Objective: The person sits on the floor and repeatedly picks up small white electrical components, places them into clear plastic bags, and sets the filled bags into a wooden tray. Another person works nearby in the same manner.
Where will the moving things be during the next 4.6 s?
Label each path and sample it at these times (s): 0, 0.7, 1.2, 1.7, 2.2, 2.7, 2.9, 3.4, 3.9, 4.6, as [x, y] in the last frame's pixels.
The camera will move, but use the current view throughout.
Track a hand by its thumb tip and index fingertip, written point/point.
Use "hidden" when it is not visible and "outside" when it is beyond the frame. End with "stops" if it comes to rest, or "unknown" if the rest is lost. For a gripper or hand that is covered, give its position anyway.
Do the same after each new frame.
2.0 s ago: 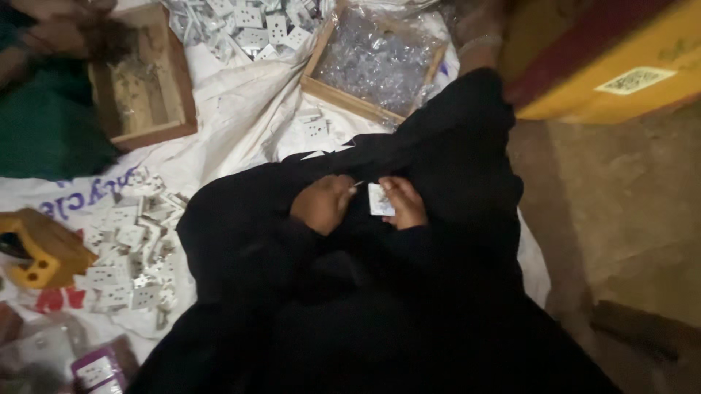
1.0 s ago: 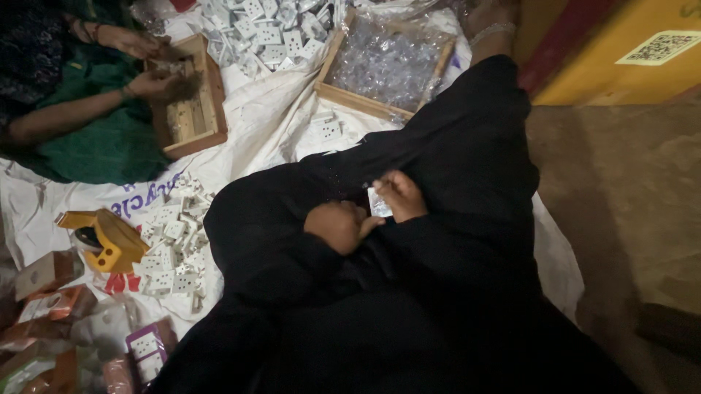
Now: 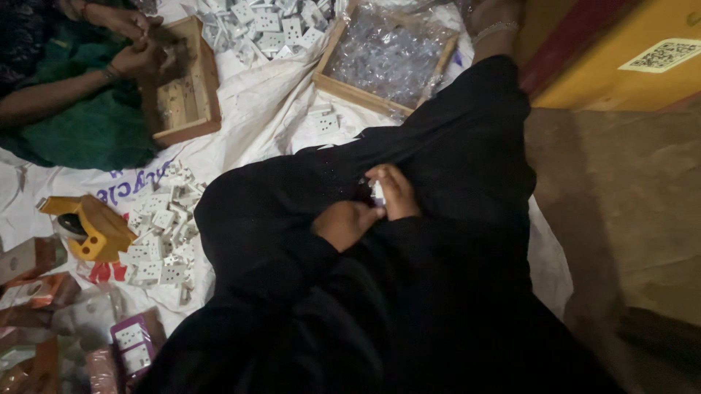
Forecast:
white electrical socket: [378, 194] [381, 195] [383, 196] [386, 199] [389, 202] [389, 207] [378, 200] [384, 209] [385, 200] [379, 205]
left hand: [381, 214]/[368, 225] [390, 216]/[361, 201] [390, 215]/[366, 225] [391, 210]/[377, 213] [397, 212]/[385, 216] [395, 218]/[377, 218] [390, 212]/[376, 214] [382, 227]/[371, 219] [390, 239]/[370, 230] [377, 212]/[372, 200]
right hand: outside/[465, 11] [381, 165]/[372, 182] [377, 163]/[371, 180] [388, 171]/[372, 192] [392, 178]/[384, 199] [384, 174]/[371, 203] [376, 180]/[363, 203] [384, 173]/[364, 207] [388, 163]/[374, 183] [378, 175]/[366, 195]

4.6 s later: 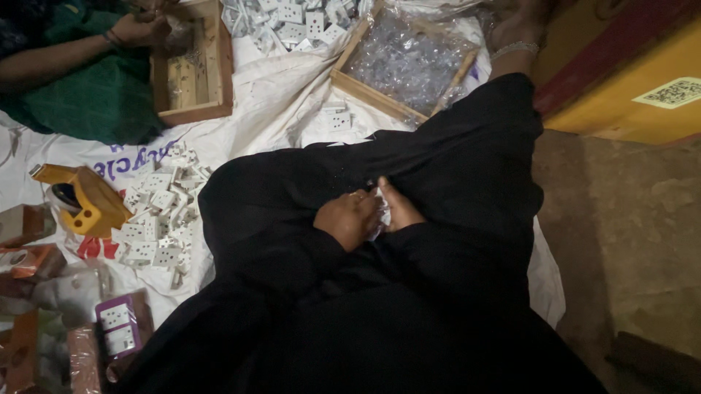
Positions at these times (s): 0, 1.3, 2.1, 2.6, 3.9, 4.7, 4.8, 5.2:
white electrical socket: [382, 208] [401, 192] [380, 202] [379, 207] [383, 256] [370, 190] [381, 182] [386, 163]
small clear plastic bags: [376, 231] [395, 224] [382, 229] [385, 235] hidden [371, 216] [382, 216] [383, 201]
left hand: [380, 214]/[376, 202] [192, 133]/[188, 136] [372, 198]/[371, 191] [302, 122]/[308, 112] [262, 80]/[248, 74] [286, 100]/[283, 92] [286, 105]/[287, 100] [185, 107]/[210, 97]
right hand: [383, 178]/[369, 196] [386, 202]/[387, 190] [364, 214]/[359, 197] [364, 217]/[364, 204] outside [368, 164]/[369, 161] [362, 187]/[361, 184] [372, 164]/[374, 156]

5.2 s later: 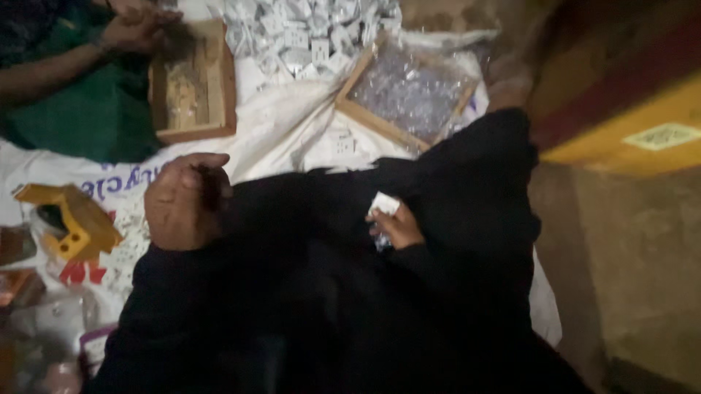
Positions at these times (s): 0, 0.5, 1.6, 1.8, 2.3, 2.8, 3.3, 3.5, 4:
white electrical socket: [384, 205] [368, 230] [367, 230] [367, 232] [362, 242] [366, 236] [303, 172] [255, 162] hidden
small screwdriver: hidden hidden [352, 217] [348, 217] [346, 216] [355, 228] [266, 179] [225, 156] hidden
small clear plastic bags: [381, 240] hidden [373, 261] [375, 261] [375, 266] [380, 252] [384, 239] hidden hidden
left hand: [213, 169]/[235, 157] [370, 235]/[360, 223] [356, 221]/[352, 221] [360, 220]/[355, 223] [360, 214]/[357, 220] [368, 227]/[365, 220] [293, 162]/[290, 162] [245, 150]/[248, 163] [185, 188]/[174, 187]
right hand: [372, 206]/[373, 197] [355, 239]/[354, 229] [353, 239]/[352, 231] [356, 240]/[353, 232] [354, 251]/[346, 234] [354, 252]/[351, 232] [381, 250]/[380, 238] [383, 243]/[372, 239] [377, 238]/[376, 247]

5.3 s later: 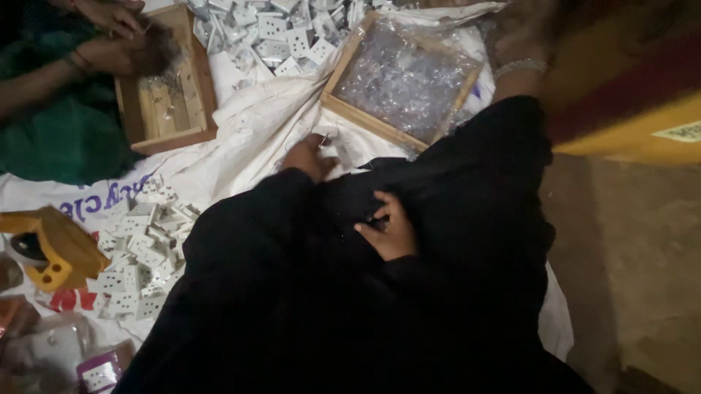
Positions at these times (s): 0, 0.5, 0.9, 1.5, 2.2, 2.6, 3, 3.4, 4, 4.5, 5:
white electrical socket: [329, 150] [376, 217] [379, 251] [386, 259] [388, 245] [387, 248] [385, 238] [392, 241] [384, 246] [380, 249] [379, 255]
small screwdriver: [324, 140] [344, 204] [360, 222] [366, 231] hidden hidden hidden hidden hidden hidden hidden
left hand: [342, 160]/[335, 142] [346, 202]/[350, 206] [372, 246]/[352, 226] [386, 271]/[351, 235] [391, 263]/[362, 255] [391, 257]/[370, 254] [390, 237]/[378, 251] [391, 254]/[370, 247] [388, 252]/[361, 231] [381, 242]/[368, 244] [384, 249]/[370, 246]
right hand: [354, 227]/[373, 192] [369, 209]/[370, 199] [387, 208]/[370, 208] [379, 210]/[366, 213] [389, 201]/[378, 211] [394, 195]/[373, 214] [392, 203]/[379, 210] [398, 194]/[377, 203] [375, 203]/[369, 216] [380, 204]/[362, 207] [380, 212]/[362, 209]

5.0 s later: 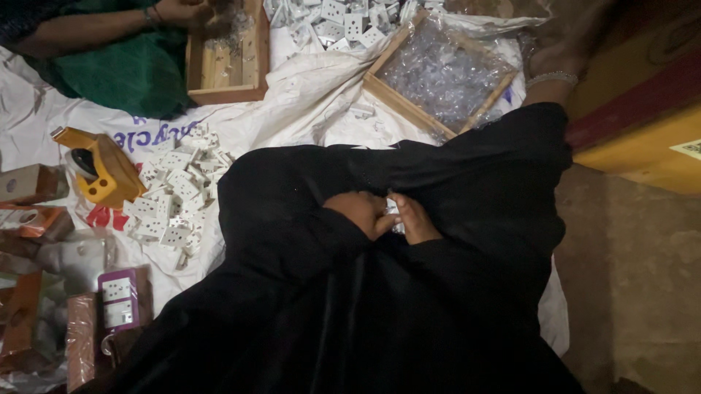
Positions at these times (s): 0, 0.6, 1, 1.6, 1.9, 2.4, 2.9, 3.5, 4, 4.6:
white electrical socket: [394, 213] [401, 217] [399, 210] [402, 208] [407, 206] [408, 200] [410, 194] [396, 196] [387, 200] [396, 207]
small screwdriver: hidden hidden hidden hidden hidden hidden hidden hidden [369, 168] [380, 184]
left hand: [397, 221]/[383, 220] [401, 227]/[386, 229] [398, 238]/[387, 236] [398, 220]/[400, 196] [395, 218]/[402, 211] [316, 135]/[313, 132] [335, 136]/[319, 117] [381, 200]/[386, 183] [375, 190]/[383, 185] [388, 196]/[396, 196]
right hand: [398, 189]/[381, 189] [408, 177]/[384, 203] [410, 175]/[387, 194] [416, 173]/[395, 188] [421, 178]/[395, 194] [391, 203]/[391, 194] [390, 187]/[390, 181] [396, 185]/[392, 175] [386, 196]/[380, 189] [399, 191]/[379, 185]

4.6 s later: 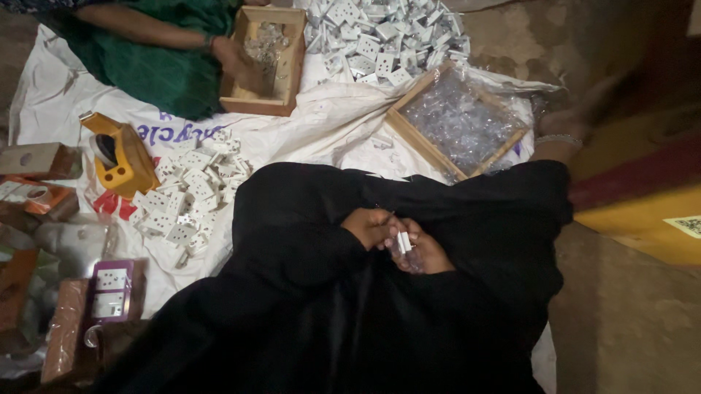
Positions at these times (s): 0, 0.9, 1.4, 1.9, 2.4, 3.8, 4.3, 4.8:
white electrical socket: [403, 242] [405, 248] [411, 241] [406, 234] [375, 194] [365, 213] hidden hidden
small screwdriver: [389, 217] [389, 216] hidden hidden hidden [362, 197] hidden hidden
small clear plastic bags: [412, 260] [410, 267] [413, 262] [403, 261] [394, 259] [404, 240] [408, 237] hidden
left hand: [396, 229]/[402, 230] [385, 225]/[385, 222] [392, 231]/[389, 222] [404, 250]/[402, 230] [371, 200]/[363, 205] [363, 207]/[356, 205] [372, 76]/[366, 59] [388, 156]/[386, 157]
right hand: [409, 227]/[389, 218] [403, 238]/[391, 226] [413, 231]/[394, 220] [424, 213]/[396, 209] [384, 239]/[385, 237] [397, 249]/[391, 229] [405, 238]/[398, 220] [402, 227]/[402, 242]

